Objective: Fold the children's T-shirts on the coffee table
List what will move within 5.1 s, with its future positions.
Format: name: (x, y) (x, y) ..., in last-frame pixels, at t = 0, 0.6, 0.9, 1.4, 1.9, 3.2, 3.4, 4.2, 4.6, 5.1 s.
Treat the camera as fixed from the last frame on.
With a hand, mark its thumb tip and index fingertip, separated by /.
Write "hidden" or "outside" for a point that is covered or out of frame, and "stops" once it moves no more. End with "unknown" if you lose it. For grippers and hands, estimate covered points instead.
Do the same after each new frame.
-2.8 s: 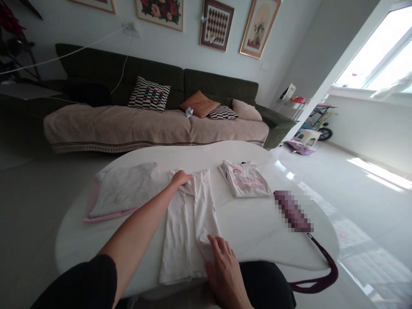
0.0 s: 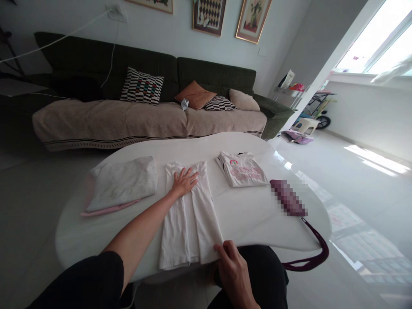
white T-shirt with cartoon print: (189, 216) (187, 217) (189, 217) (193, 215) (192, 217) (187, 229) (182, 254) (188, 218) (192, 171) (191, 216)
left hand: (197, 181)/(198, 173) (196, 180)/(195, 170) (191, 177)/(192, 170) (190, 178)/(191, 170) (194, 180)/(191, 169) (155, 308)/(176, 290) outside/(161, 300) (167, 196)/(169, 192) (165, 174)/(166, 171) (170, 207)/(176, 199)
right hand: (224, 258)/(213, 251) (194, 214)/(201, 198) (200, 204)/(210, 191) (198, 173)/(203, 166) (197, 183)/(200, 173) (230, 291)/(210, 282) (237, 280)/(222, 278) (208, 194)/(209, 189) (228, 179)/(226, 173) (216, 209)/(209, 200)

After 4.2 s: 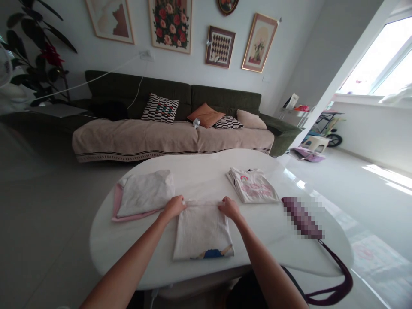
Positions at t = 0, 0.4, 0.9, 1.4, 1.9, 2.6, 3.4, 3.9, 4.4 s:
white T-shirt with cartoon print: (203, 230) (212, 184) (210, 227) (213, 231) (199, 243) (199, 247) (256, 219) (256, 182) (256, 185)
left hand: (184, 207)/(185, 203) (188, 186)/(189, 183) (191, 216)/(195, 209) (203, 221)/(203, 209) (234, 228)/(231, 214) unknown
right hand: (222, 208)/(222, 203) (243, 192)/(241, 187) (232, 221)/(225, 212) (228, 214)/(224, 211) (209, 294)/(213, 298) (220, 227)/(221, 221) (274, 218)/(270, 209) (271, 184)/(275, 176) (247, 208)/(247, 199)

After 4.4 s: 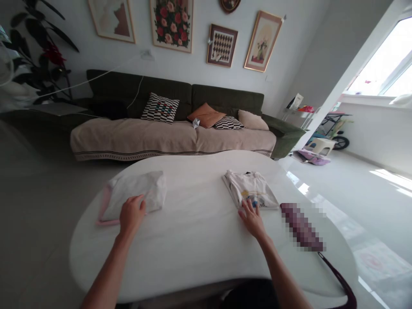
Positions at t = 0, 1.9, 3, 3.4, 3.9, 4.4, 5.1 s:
light gray T-shirt with blue lettering: (136, 191) (165, 178) (204, 244) (203, 238) hidden (199, 211) (193, 222)
left hand: (145, 199)/(145, 195) (176, 174)/(177, 170) outside/(190, 300) (169, 284)/(181, 257) (3, 240)/(30, 220) (111, 125)/(118, 119) (149, 256)/(156, 253)
right hand: (241, 214)/(242, 205) outside/(234, 277) outside (237, 290)/(226, 275) unknown

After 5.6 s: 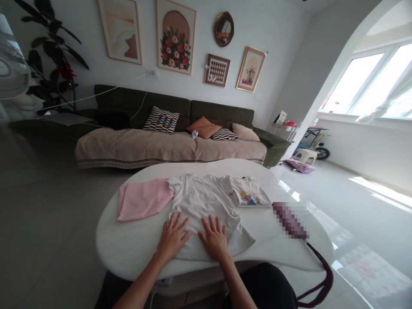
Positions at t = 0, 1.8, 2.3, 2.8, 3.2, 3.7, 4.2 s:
light gray T-shirt with blue lettering: (205, 213) (205, 223) (211, 220) (213, 223) (212, 225) (212, 222) (209, 220)
left hand: (190, 234)/(189, 220) (164, 186)/(163, 186) unknown
right hand: (200, 234)/(203, 219) (180, 258)/(169, 246) (195, 245)/(196, 246) (204, 255)/(207, 235) (182, 265)/(182, 245) unknown

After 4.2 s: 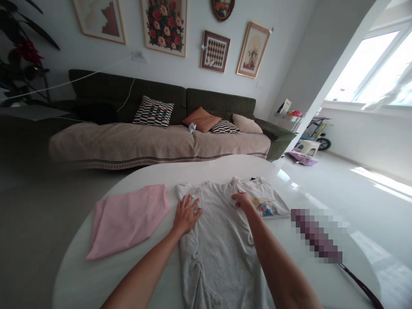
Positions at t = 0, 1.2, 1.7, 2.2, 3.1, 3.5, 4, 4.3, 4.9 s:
light gray T-shirt with blue lettering: (218, 241) (212, 254) (211, 245) (216, 255) (224, 279) (211, 239) (212, 224) (219, 200) (212, 231)
left hand: (202, 211)/(199, 199) (202, 211)/(199, 199) (221, 203)/(219, 192) (216, 230)/(213, 211) outside/(206, 290) (193, 208)/(190, 210) (190, 200)/(187, 198) (193, 227)/(195, 221) (197, 228)/(198, 227)
right hand: (236, 187)/(240, 185) outside/(251, 305) (230, 279)/(230, 250) (272, 308)/(250, 292) (279, 298)/(263, 287) (226, 204)/(226, 207) unknown

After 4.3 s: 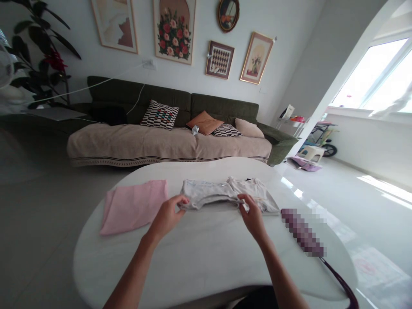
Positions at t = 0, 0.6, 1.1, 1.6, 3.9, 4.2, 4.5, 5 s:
light gray T-shirt with blue lettering: (210, 193) (203, 219) (213, 243) (220, 245) (271, 222) stops
phone in purple case with strap: (302, 232) (302, 232) (302, 232) (302, 232) outside outside outside outside
left hand: (185, 212)/(187, 207) (190, 216)/(191, 216) (204, 241)/(202, 224) (207, 234)/(206, 226) outside unknown
right hand: (243, 207)/(238, 201) (195, 247)/(193, 243) (223, 241)/(225, 227) (244, 236)/(243, 231) unknown

